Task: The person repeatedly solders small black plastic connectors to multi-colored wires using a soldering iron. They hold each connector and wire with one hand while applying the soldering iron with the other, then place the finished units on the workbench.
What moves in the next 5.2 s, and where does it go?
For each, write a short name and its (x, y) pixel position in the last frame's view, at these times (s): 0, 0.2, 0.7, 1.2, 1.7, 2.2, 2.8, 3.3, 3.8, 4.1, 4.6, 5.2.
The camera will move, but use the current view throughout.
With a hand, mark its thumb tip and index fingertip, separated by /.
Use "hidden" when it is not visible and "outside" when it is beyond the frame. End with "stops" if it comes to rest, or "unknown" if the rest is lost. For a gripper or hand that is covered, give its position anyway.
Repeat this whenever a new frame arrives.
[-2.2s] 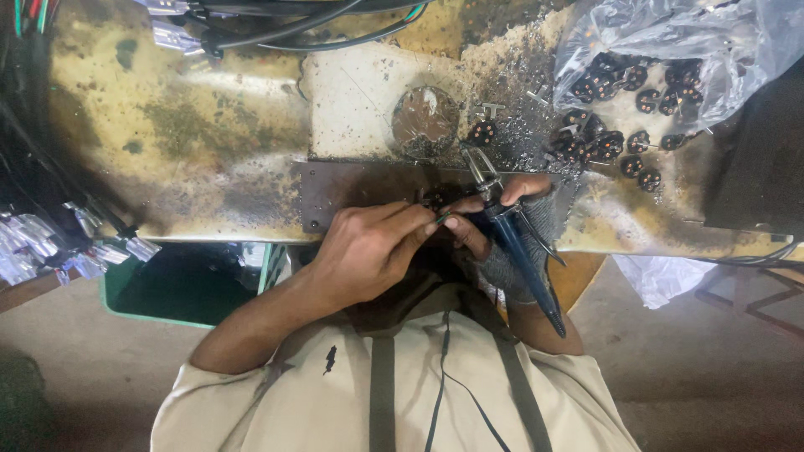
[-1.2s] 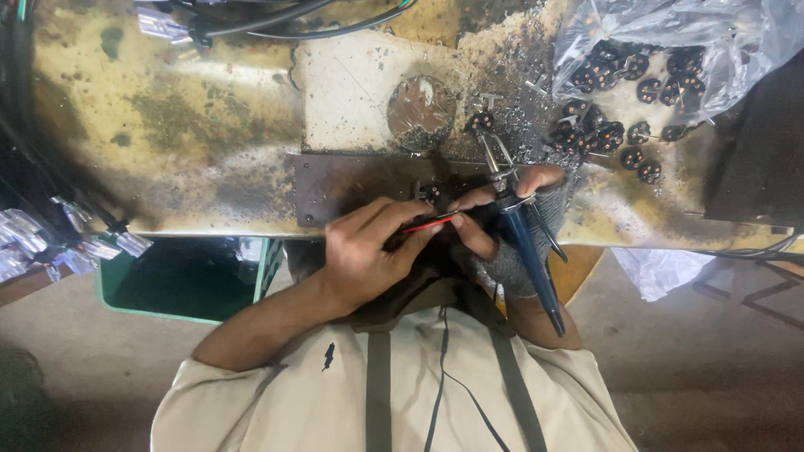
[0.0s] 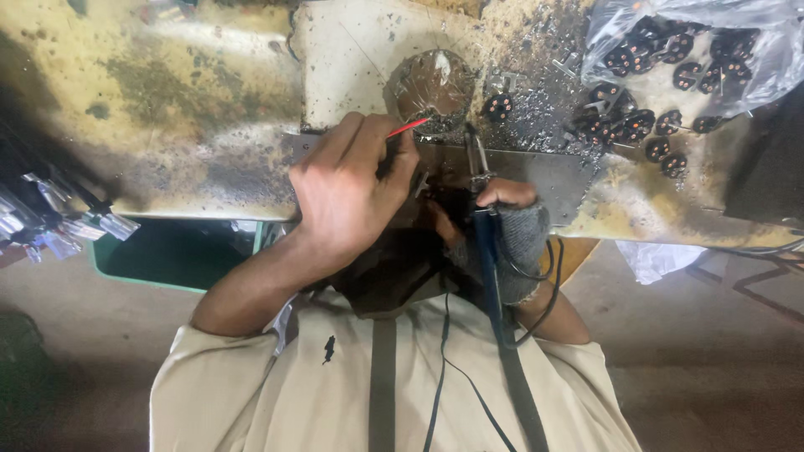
blue soldering iron: (486, 232) (480, 238) (490, 270) (502, 269) (492, 272) (491, 271) (500, 271) (515, 274) (491, 263) (484, 258) (505, 227) (498, 229)
black cable with red and green wires: (394, 136) (401, 184) (412, 204) (417, 201) (424, 201) (428, 199) (429, 199) (430, 199) (429, 199) (431, 198) (426, 192) (419, 171)
left hand: (404, 137)/(393, 129) (421, 183)/(411, 181) (426, 201)/(417, 193) (432, 209)/(422, 192) (435, 212)/(417, 200) (437, 212)/(416, 198) (435, 211)/(418, 199) (432, 209)/(417, 199) (436, 212)/(416, 199) (434, 213)/(418, 198) (431, 210)/(413, 190) (413, 172)/(407, 177)
right hand: (445, 202)/(455, 193) (437, 219)/(454, 200) (462, 250)/(480, 249) (477, 232)/(492, 226) (478, 241)/(490, 247) (477, 250)/(486, 255) (482, 250)/(497, 248) (505, 252)/(517, 250) (470, 248)/(477, 238) (469, 254)/(451, 242) (459, 186)/(458, 185) (454, 185)/(469, 186)

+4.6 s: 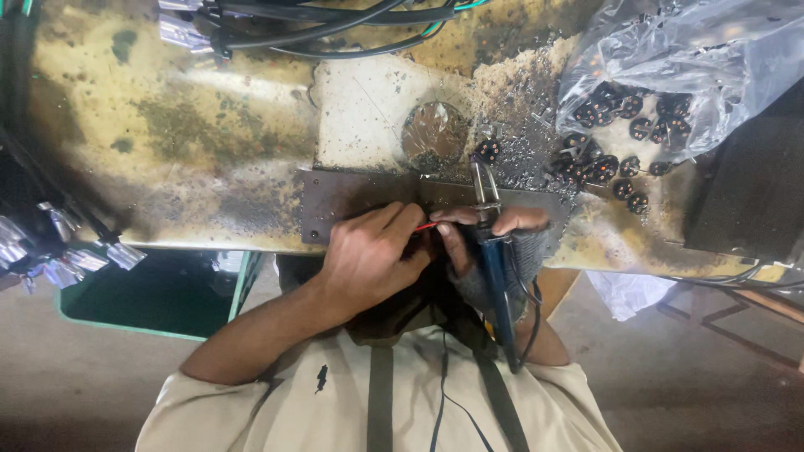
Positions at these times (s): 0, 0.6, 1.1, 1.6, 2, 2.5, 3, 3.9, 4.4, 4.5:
blue soldering iron: (494, 261) (487, 263) (481, 270) (457, 265) (456, 267) (454, 265) (458, 267) (497, 299) (501, 298) (482, 307)
black cable with red and green wires: (421, 229) (417, 208) (394, 200) (403, 212) (410, 221) (417, 239) (406, 233) stops
small round black connector: (433, 221) (425, 223) (421, 210) (413, 219) (415, 219) (409, 221) (413, 224) (421, 224) stops
left hand: (426, 245)/(410, 226) (411, 209)/(405, 214) (410, 190)/(396, 194) (401, 219)/(392, 224) (404, 228)/(400, 217) (419, 234)/(415, 230) (405, 234)/(403, 223) (418, 237)/(403, 230) (418, 233)/(403, 230) (419, 230)/(403, 229)
right hand: (451, 224)/(449, 223) (445, 222)/(459, 223) (432, 241)/(439, 235) (418, 248)/(439, 241) (416, 245)/(432, 248) (425, 253)/(446, 235) (416, 250)/(439, 236) (479, 258)/(493, 253) (477, 262)/(488, 252) (463, 284)/(474, 281)

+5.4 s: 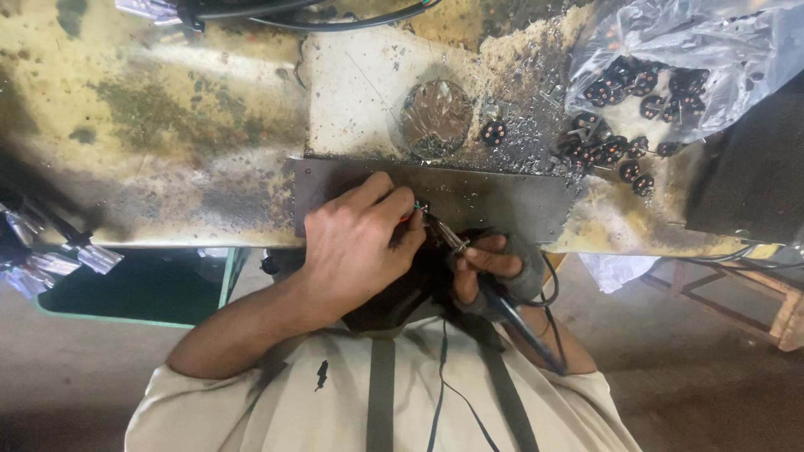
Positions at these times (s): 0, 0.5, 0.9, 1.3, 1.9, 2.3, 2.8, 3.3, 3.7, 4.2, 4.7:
blue soldering iron: (490, 289) (502, 283) (500, 259) (597, 163) (538, 230) (555, 220) (511, 231) (515, 241) (495, 235) (492, 233) (476, 247)
black cable with red and green wires: (406, 218) (404, 219) (408, 213) (408, 208) (415, 212) (411, 209) (424, 208) (420, 207) (420, 205) outside outside
small round black connector: (421, 208) (421, 209) (420, 206) (423, 200) (426, 202) (424, 200) (434, 200) (434, 196) (434, 192) hidden hidden
small round black connector: hidden hidden hidden hidden (510, 202) (516, 193) (480, 185) (470, 196) (462, 186) (443, 183) (425, 186)
left hand: (418, 217)/(402, 216) (417, 215)/(401, 216) (418, 214)/(400, 212) (420, 219)/(405, 209) (423, 213)/(406, 211) (421, 212)/(406, 204) (431, 212)/(418, 203) (430, 206)/(417, 201) (428, 208)/(416, 202) (303, 87)/outside outside
right hand: (464, 261)/(478, 258) (471, 256)/(481, 251) (466, 256)/(485, 225) (579, 129)/(614, 118) (506, 203)/(538, 189) (494, 203)/(533, 167) (473, 201)/(515, 179) (460, 200)/(519, 182) (442, 196)/(487, 180) (456, 184)/(499, 182) (427, 206)/(472, 188)

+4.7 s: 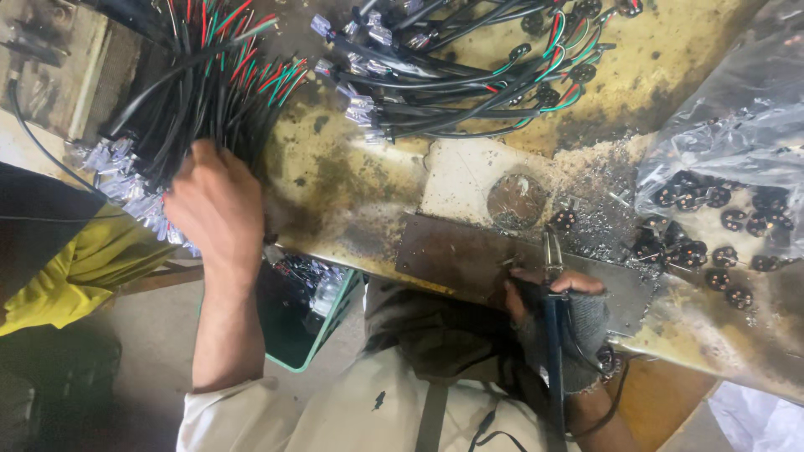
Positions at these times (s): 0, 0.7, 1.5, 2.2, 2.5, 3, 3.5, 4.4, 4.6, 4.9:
blue soldering iron: (554, 336) (601, 333) (579, 333) (582, 332) (584, 343) (553, 333) (572, 346) (576, 384) (565, 380) (577, 382)
black cable with red and green wires: (201, 136) (504, 304) (500, 274) (519, 284) (491, 287) (487, 227) (490, 286) (497, 287) stops
small round black connector: (510, 267) (519, 269) (519, 269) (519, 269) (519, 269) (519, 273) (524, 286) (518, 287) stops
left hand: (223, 160)/(218, 161) (500, 317)/(490, 309) (505, 277)/(509, 260) (509, 293)/(520, 260) (511, 291)/(507, 282) (498, 230)/(484, 227) (505, 288)/(498, 283) (505, 296)/(494, 286) stops
right hand: (511, 288)/(555, 278) (554, 284)/(599, 281) (532, 284)/(571, 285) (530, 288)/(584, 285) (529, 292)/(580, 290) (517, 288)/(555, 298) (538, 314)/(582, 303) (564, 344)/(580, 346) (556, 349)/(572, 352) (561, 347)/(578, 346)

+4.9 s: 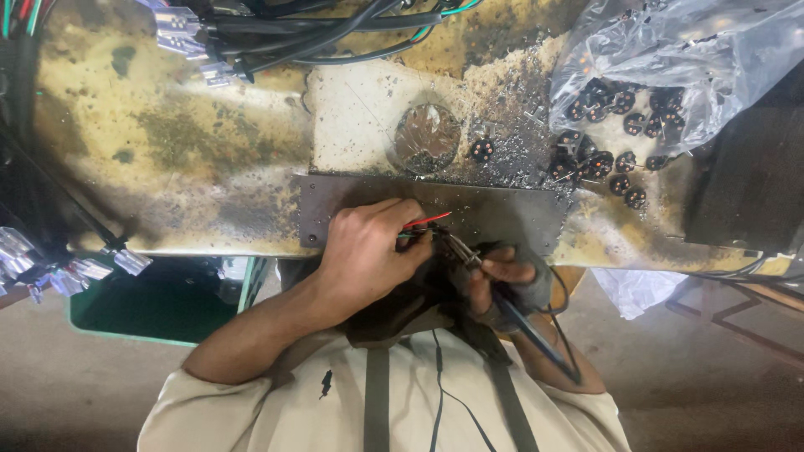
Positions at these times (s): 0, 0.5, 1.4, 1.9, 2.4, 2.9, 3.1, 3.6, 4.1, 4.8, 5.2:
blue soldering iron: (500, 299) (507, 299) (508, 296) (504, 255) (503, 253) (501, 250) (497, 252) (487, 258) (465, 261) (466, 261) (470, 301)
black cable with red and green wires: (415, 226) (416, 225) (419, 220) (424, 221) (436, 222) (433, 216) (394, 189) (410, 206) (399, 238) (405, 235) (407, 233)
small round black connector: (435, 227) (432, 227) (435, 227) (440, 222) (447, 222) (444, 226) (420, 198) (424, 225) (424, 219) (424, 222) (427, 229)
left hand: (428, 236)/(412, 227) (429, 236)/(413, 225) (427, 234)/(414, 221) (430, 236)/(415, 222) (433, 231)/(430, 224) (426, 214)/(418, 214) (405, 175)/(392, 182) (410, 209)/(399, 213) (421, 238)/(419, 236) (411, 234)/(406, 225) (418, 235)/(405, 232)
right hand: (482, 270)/(497, 266) (487, 270)/(503, 265) (496, 256)/(511, 251) (452, 218)/(455, 217) (451, 220)/(456, 219) (449, 215)/(500, 208) (443, 216)/(470, 214) (426, 237)/(472, 224) (417, 243)/(458, 226) (429, 256)/(449, 225) (456, 271)/(472, 274)

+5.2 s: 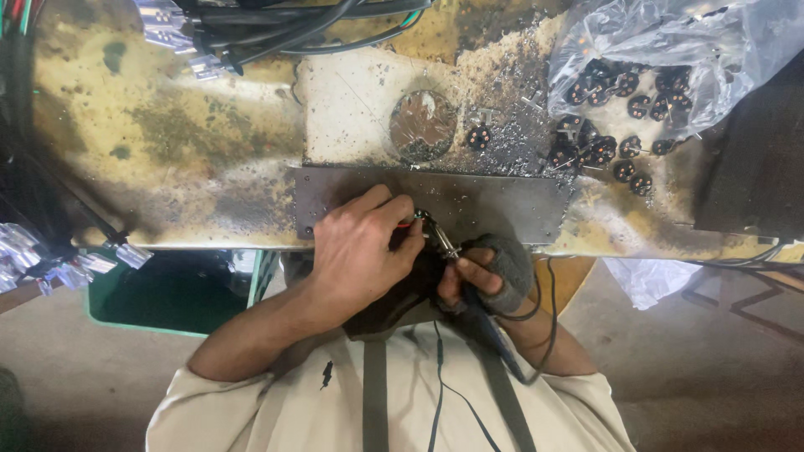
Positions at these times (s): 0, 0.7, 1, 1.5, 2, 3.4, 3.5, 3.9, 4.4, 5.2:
blue soldering iron: (471, 291) (503, 289) (491, 293) (506, 289) (502, 289) (516, 274) (564, 259) (609, 152) (542, 238) (552, 252)
small round black connector: hidden hidden hidden hidden hidden hidden hidden (598, 109) (514, 198) (534, 197)
left hand: (417, 226)/(403, 223) (421, 226)/(405, 221) (421, 229)/(405, 220) (421, 226)/(406, 219) (420, 225)/(406, 218) (422, 226)/(405, 219) (423, 224)/(406, 218) (421, 222)/(407, 219) (422, 221)/(409, 213) (425, 221)/(414, 209)
right hand: (457, 262)/(472, 265) (475, 249)/(486, 252) (468, 265)/(481, 256) (477, 261)/(491, 252) (476, 253)/(482, 252) (468, 264)/(477, 240) (518, 221)/(534, 212) (631, 99)/(629, 89) (507, 197)/(534, 193) (538, 222)/(546, 200)

